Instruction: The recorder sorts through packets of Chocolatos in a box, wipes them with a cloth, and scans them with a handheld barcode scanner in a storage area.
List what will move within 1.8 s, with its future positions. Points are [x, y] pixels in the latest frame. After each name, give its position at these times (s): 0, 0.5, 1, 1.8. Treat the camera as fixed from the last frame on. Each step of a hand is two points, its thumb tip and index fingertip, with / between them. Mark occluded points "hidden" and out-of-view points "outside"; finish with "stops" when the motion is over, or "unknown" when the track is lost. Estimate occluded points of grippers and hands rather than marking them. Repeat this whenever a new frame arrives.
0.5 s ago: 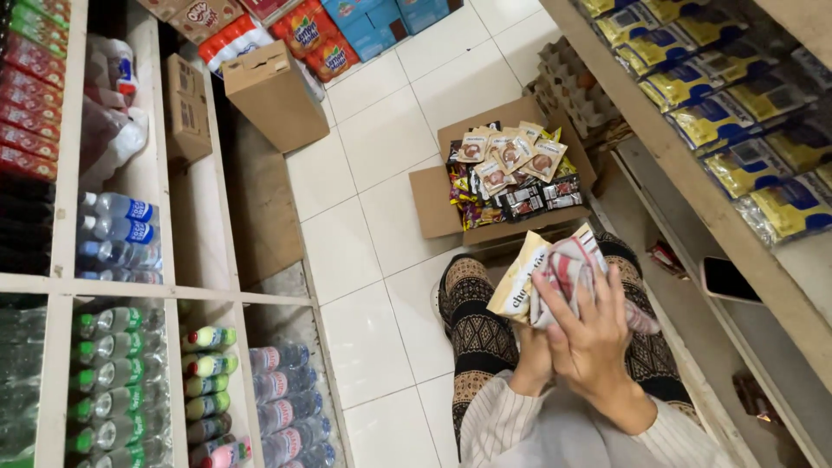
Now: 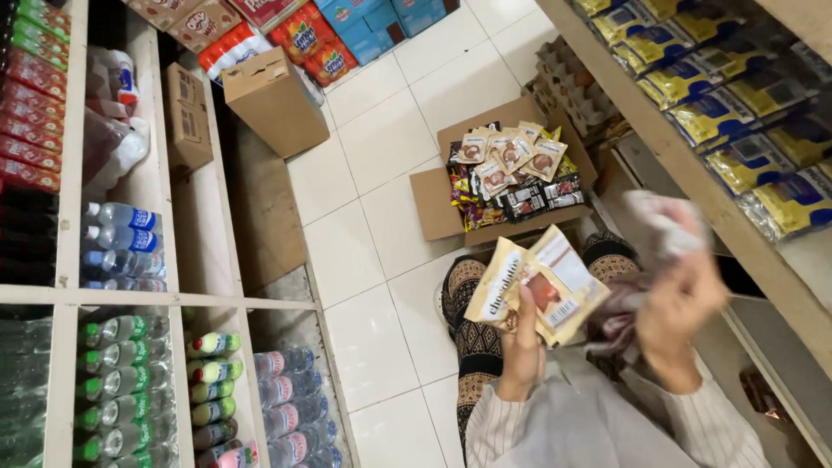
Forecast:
grey and red checked cloth: [650, 260] [591, 257] [617, 303] [597, 326]
left hand: [526, 291]/[532, 266] [545, 299]/[549, 271] [531, 292]/[541, 270] [534, 291]/[539, 268]
right hand: [684, 244]/[673, 205] [572, 282]/[578, 241] [650, 244]/[602, 220] [613, 274]/[603, 265]

